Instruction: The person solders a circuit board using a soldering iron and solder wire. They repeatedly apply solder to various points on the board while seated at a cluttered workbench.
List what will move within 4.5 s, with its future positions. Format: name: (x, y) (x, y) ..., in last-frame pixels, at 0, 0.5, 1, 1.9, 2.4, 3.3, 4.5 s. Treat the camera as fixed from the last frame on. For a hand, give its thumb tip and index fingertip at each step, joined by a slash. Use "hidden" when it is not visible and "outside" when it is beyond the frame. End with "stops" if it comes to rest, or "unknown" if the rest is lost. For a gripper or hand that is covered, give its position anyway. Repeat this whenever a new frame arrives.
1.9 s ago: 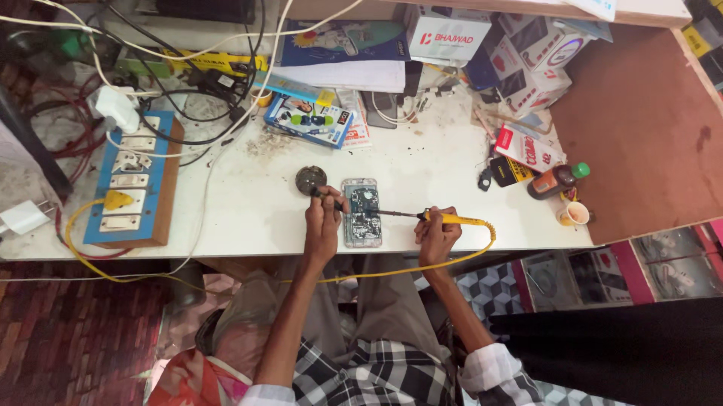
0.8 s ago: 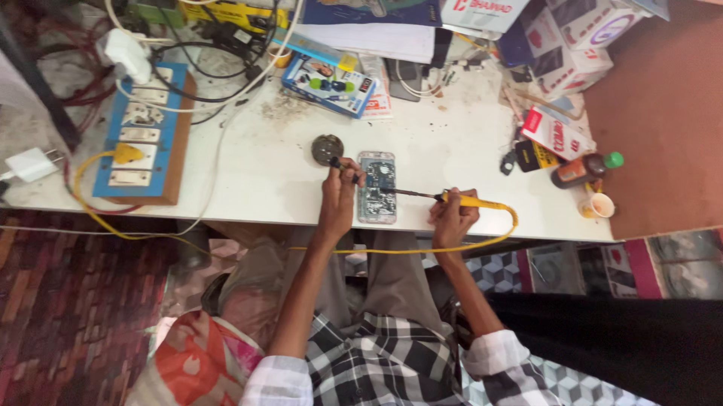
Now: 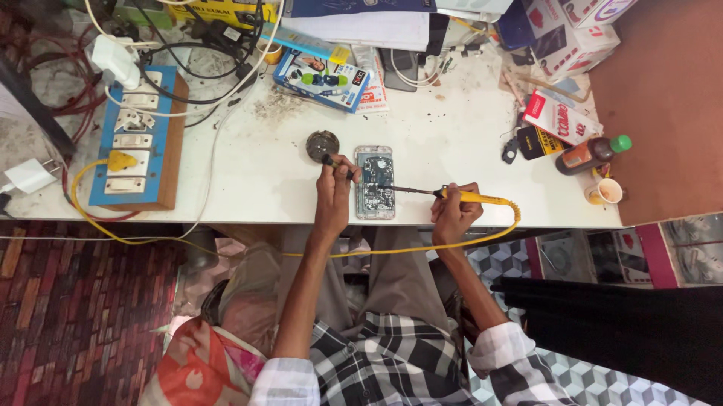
right hand: (454, 183)/(452, 196) (467, 179)/(457, 193) (455, 179)/(451, 193) (452, 181)/(445, 182) (437, 187)/(440, 177) (421, 192)/(435, 182) (465, 185)/(455, 183)

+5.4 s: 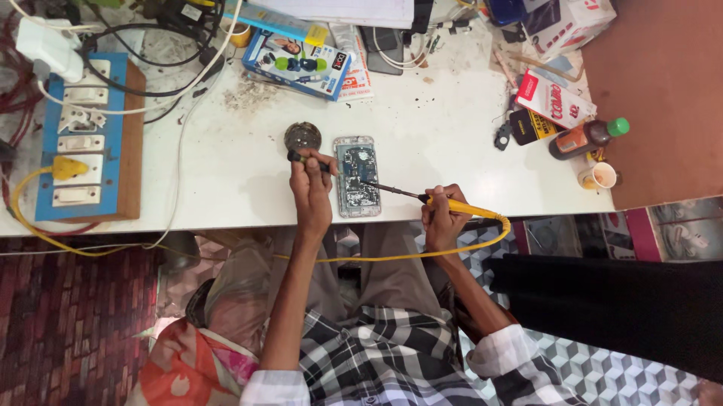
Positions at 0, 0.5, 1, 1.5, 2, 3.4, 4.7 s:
yellow soldering iron: (434, 201) (432, 194) (435, 177) (428, 186) stops
right hand: (440, 187)/(432, 199) (439, 184)/(432, 189) (448, 168)/(437, 168) (440, 179)/(430, 178) (439, 179)/(431, 180) (438, 178)/(430, 182) (437, 180)/(432, 186)

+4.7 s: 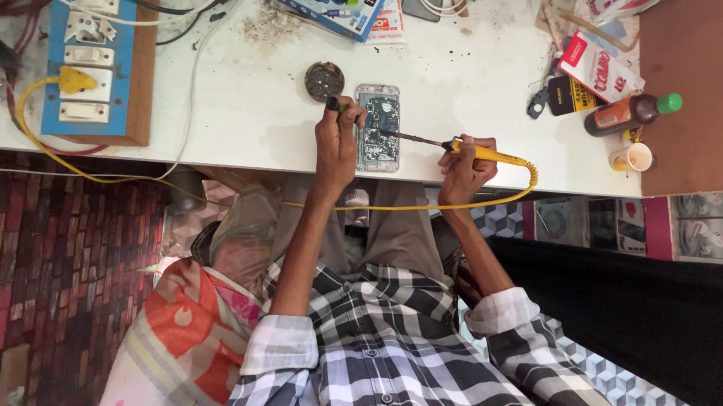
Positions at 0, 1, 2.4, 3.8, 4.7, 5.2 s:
yellow soldering iron: (458, 147) (456, 149) (471, 144) (472, 151) stops
small black and green screwdriver: (345, 112) (340, 110) (344, 110) (357, 105) (354, 102) (351, 99)
left hand: (349, 103)/(355, 113) (346, 105)/(351, 110) (348, 107)/(354, 112) (359, 98)/(368, 104) stops
right hand: (470, 139)/(464, 145) (466, 139)/(463, 149) (486, 135)/(482, 149) (487, 138)/(479, 151) stops

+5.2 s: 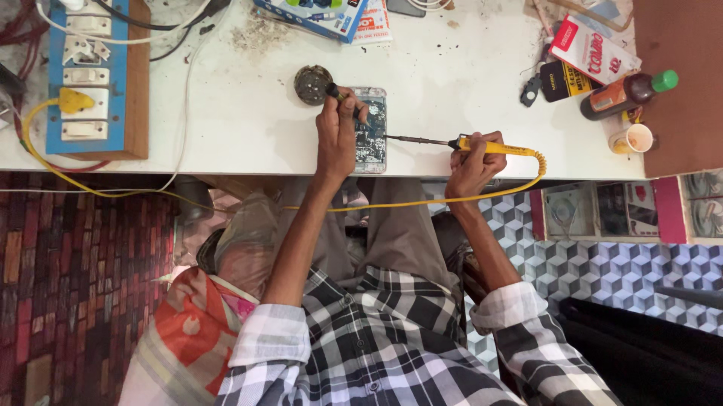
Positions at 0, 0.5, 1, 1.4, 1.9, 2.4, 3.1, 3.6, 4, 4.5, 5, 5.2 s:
left hand: (349, 98)/(356, 102) (350, 97)/(355, 103) (348, 94)/(354, 103) (347, 95)/(352, 102) (342, 94)/(349, 103) (342, 94)/(349, 101) (339, 94)/(346, 101) (336, 101)/(347, 107) stops

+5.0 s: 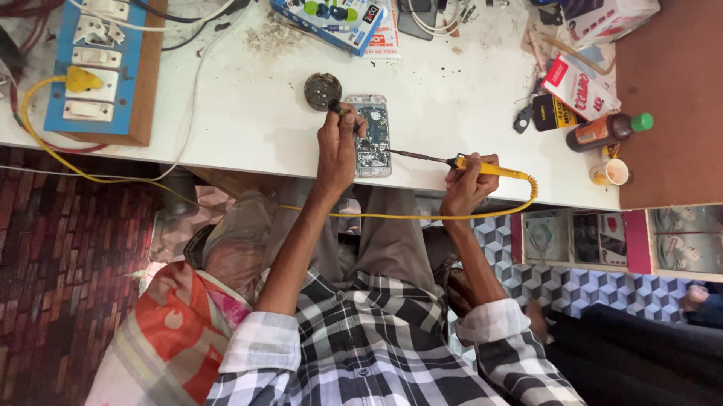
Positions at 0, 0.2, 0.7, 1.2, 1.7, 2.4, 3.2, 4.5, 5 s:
yellow soldering iron: (461, 164) (459, 163) (449, 157) (453, 151) (460, 153) (458, 161) (461, 155) (457, 166) (461, 164)
right hand: (477, 153)/(470, 167) (477, 151)/(471, 164) (457, 144)/(457, 160) (452, 137)/(455, 151) (468, 137)/(464, 152) (469, 147)/(463, 161) (473, 144)/(463, 160) (470, 156)/(460, 170) (473, 152)/(464, 167)

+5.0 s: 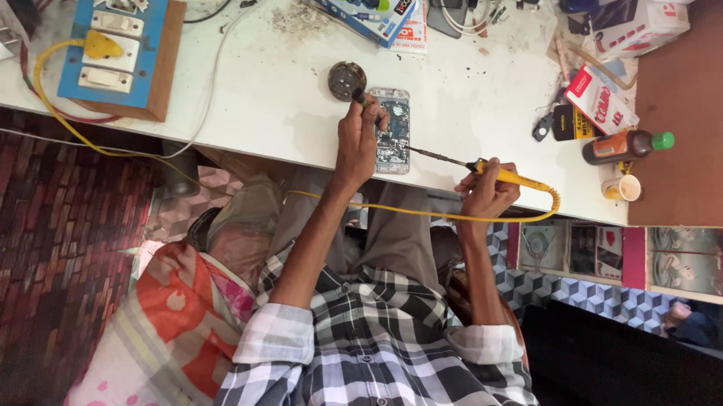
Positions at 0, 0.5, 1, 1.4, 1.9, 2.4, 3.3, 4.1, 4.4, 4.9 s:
small black and green screwdriver: (368, 107) (367, 109) (367, 107) (359, 104) (372, 99) (372, 98) (381, 101) stops
left hand: (373, 101)/(378, 110) (371, 101)/(377, 110) (374, 102)/(379, 110) (364, 99)/(372, 105) (374, 94)/(382, 100) (373, 93)/(385, 101) (385, 92)/(393, 100) (389, 100)/(393, 103) stops
right hand: (496, 156)/(484, 171) (487, 166)/(475, 178) (511, 169)/(486, 167) (503, 170)/(489, 170) (501, 171)/(488, 171) (501, 163)/(489, 177) (503, 165)/(488, 179) (497, 165)/(488, 180) stops

